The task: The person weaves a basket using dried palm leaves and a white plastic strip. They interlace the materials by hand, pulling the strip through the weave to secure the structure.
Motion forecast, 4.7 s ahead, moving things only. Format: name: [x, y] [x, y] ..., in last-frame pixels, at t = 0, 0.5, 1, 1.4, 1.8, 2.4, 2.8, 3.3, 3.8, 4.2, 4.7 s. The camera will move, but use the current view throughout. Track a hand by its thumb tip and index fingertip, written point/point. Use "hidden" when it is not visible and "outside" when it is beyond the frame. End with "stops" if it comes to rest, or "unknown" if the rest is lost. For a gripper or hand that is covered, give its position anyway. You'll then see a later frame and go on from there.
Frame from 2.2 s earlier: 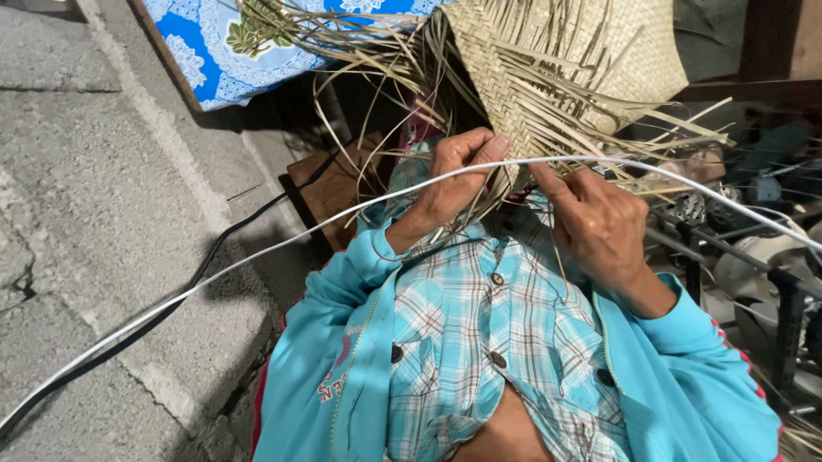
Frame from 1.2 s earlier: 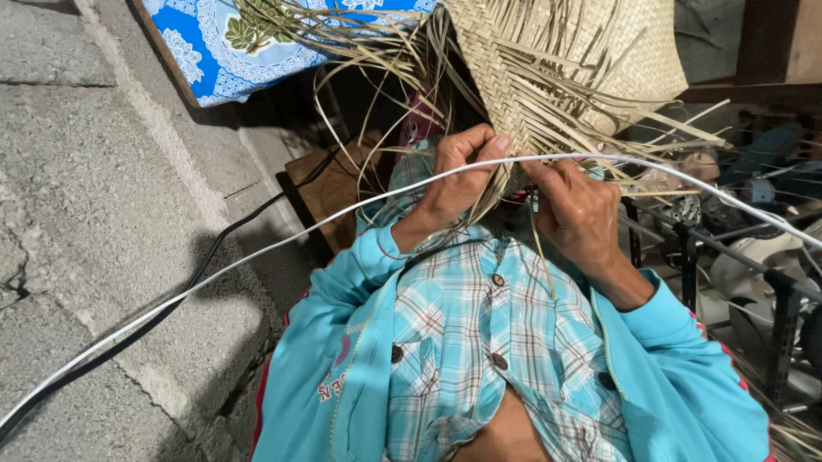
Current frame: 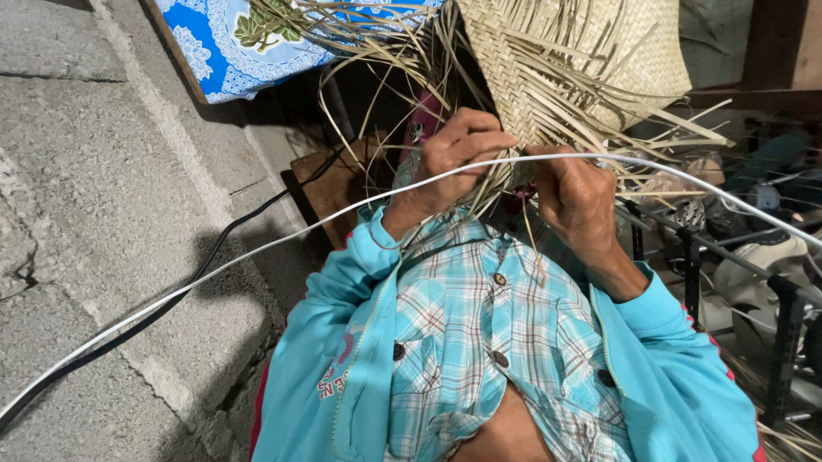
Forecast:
partly woven palm leaf basket: [570, 62] [573, 59] [570, 63] [568, 63] [565, 65] [567, 67] [564, 65] [564, 73] [554, 72] stops
left hand: [504, 157]/[511, 137] [509, 195]/[508, 185] [506, 156]/[505, 150] [505, 150]/[502, 145] [506, 155]/[506, 151] [505, 156]/[505, 152] [509, 152]/[495, 129] [508, 165]/[510, 161] [498, 149]/[500, 153] [492, 143]/[489, 154] [501, 166]/[514, 148]
right hand: [539, 163]/[532, 151] [546, 158]/[540, 142] [542, 161]/[541, 153] [536, 162]/[533, 153] [541, 164]/[536, 156] [541, 166]/[537, 157] [538, 166]/[528, 143] [547, 191]/[520, 155] [589, 196]/[556, 170] [621, 219]/[598, 187] [544, 181]/[549, 165]

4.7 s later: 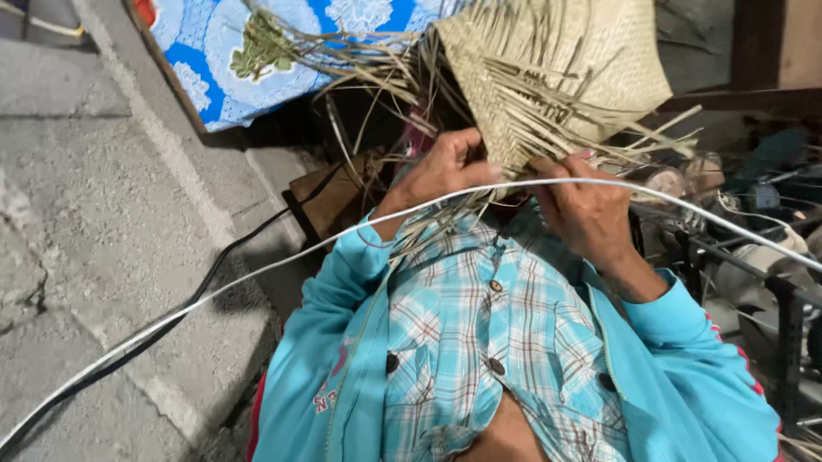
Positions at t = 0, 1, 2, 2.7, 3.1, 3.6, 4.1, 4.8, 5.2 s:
partly woven palm leaf basket: [547, 80] [546, 69] [555, 68] [552, 61] stops
left hand: [498, 169]/[511, 152] [501, 155]/[501, 148] [499, 141]/[499, 158] [502, 144]/[512, 145] [504, 157]/[508, 142] [496, 157]/[491, 153] [497, 154]/[497, 151] [497, 152]/[495, 152] [508, 151]/[501, 148]
right hand: [541, 183]/[545, 166] [547, 196]/[549, 181] [543, 180]/[529, 161] [530, 161]/[528, 153] [524, 166]/[532, 154] [536, 168]/[533, 158] [532, 161]/[531, 156] [535, 162]/[534, 159] [534, 163]/[529, 151]

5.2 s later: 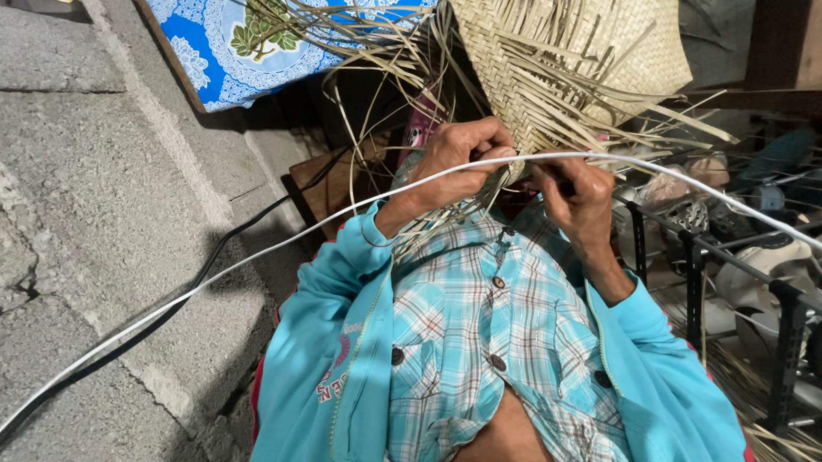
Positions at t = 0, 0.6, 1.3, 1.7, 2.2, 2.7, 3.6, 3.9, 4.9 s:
left hand: [516, 153]/[509, 150] [523, 166]/[518, 156] [523, 145]/[515, 160] [526, 145]/[520, 159] [519, 141]/[526, 152] [518, 149]/[537, 136] [516, 163]/[514, 158] [522, 156]/[517, 152] [523, 156]/[521, 145]
right hand: [541, 166]/[537, 154] [569, 197]/[543, 161] [570, 194]/[555, 163] [562, 186]/[547, 155] [555, 173]/[545, 152] [553, 166]/[553, 157] [553, 168]/[549, 161] [552, 166]/[549, 159] [552, 173]/[548, 157]

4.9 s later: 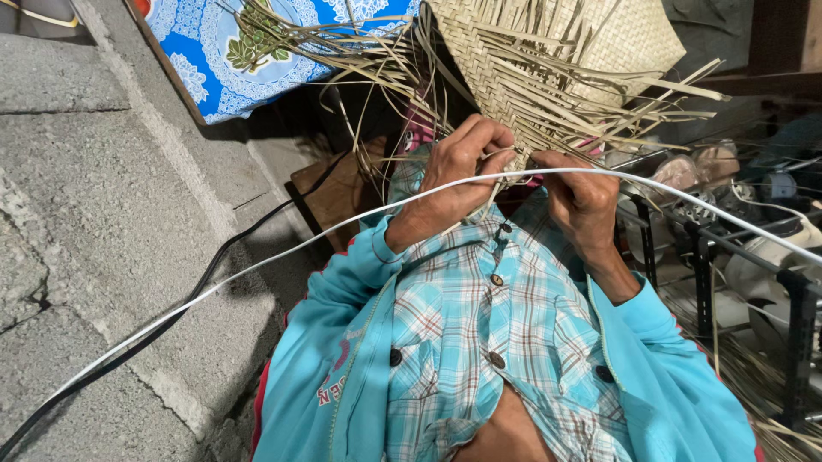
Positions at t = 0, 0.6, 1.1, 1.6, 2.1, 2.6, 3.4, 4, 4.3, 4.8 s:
left hand: [512, 153]/[509, 142] [518, 152]/[509, 148] [495, 121]/[495, 120] [502, 128]/[503, 143] [514, 137]/[508, 162] [510, 134]/[502, 155] [497, 159]/[493, 160] [487, 154]/[497, 143] [501, 145]/[506, 147] [504, 149]/[499, 156]
right hand: [544, 169]/[538, 154] [546, 166]/[542, 152] [570, 191]/[545, 158] [661, 214]/[657, 183] [551, 187]/[527, 157] [543, 188]/[518, 153] [537, 168]/[521, 150] [533, 158]/[528, 148] stops

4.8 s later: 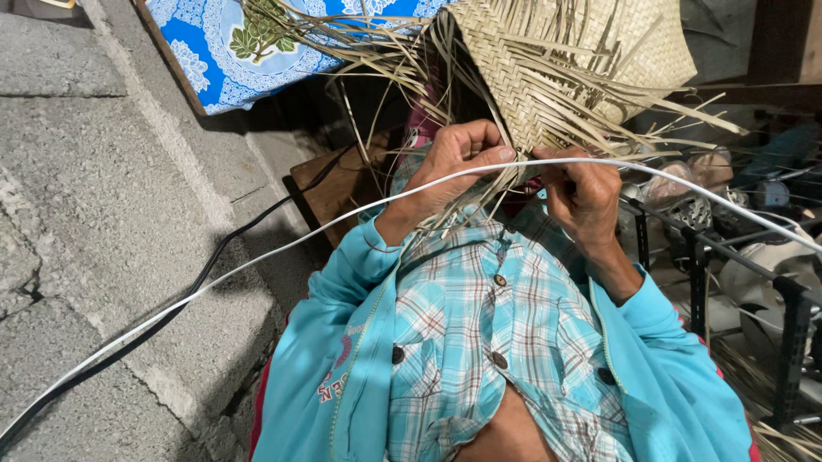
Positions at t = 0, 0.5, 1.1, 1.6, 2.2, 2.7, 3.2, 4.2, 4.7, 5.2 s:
left hand: [513, 151]/[507, 159] [509, 149]/[510, 155] [506, 149]/[499, 162] [508, 160]/[501, 156] [502, 155]/[501, 152] [514, 138]/[499, 153] [508, 136]/[497, 151] [515, 145]/[505, 159] [510, 172]/[512, 155] [525, 284]/[527, 273]
right hand: [541, 164]/[540, 152] [547, 167]/[537, 148] [549, 171]/[533, 150] [546, 171]/[533, 144] [565, 174]/[549, 149] [550, 176]/[531, 147] [545, 175]/[525, 142] [549, 174]/[535, 156] [545, 164]/[541, 151] [536, 153]/[537, 150]

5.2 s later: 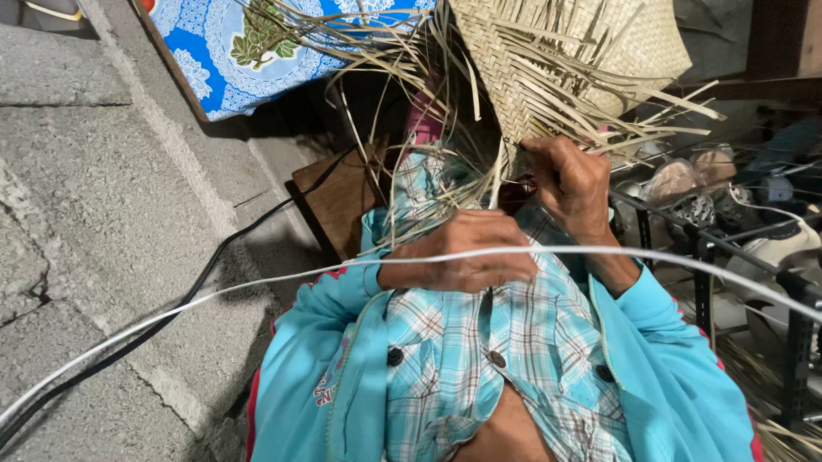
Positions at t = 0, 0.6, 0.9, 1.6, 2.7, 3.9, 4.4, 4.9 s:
left hand: [522, 281]/[524, 270] [521, 263]/[521, 257] [488, 154]/[488, 153] [497, 151]/[497, 152] [500, 150]/[498, 151] [505, 159]/[501, 128] [506, 156]/[485, 163] [487, 131]/[475, 136]
right hand: [531, 151]/[532, 148] [536, 146]/[533, 140] [531, 153]/[529, 146] [532, 156]/[524, 143] [533, 166]/[526, 151] [540, 178]/[525, 152] [558, 191]/[524, 155] [639, 217]/[609, 187]

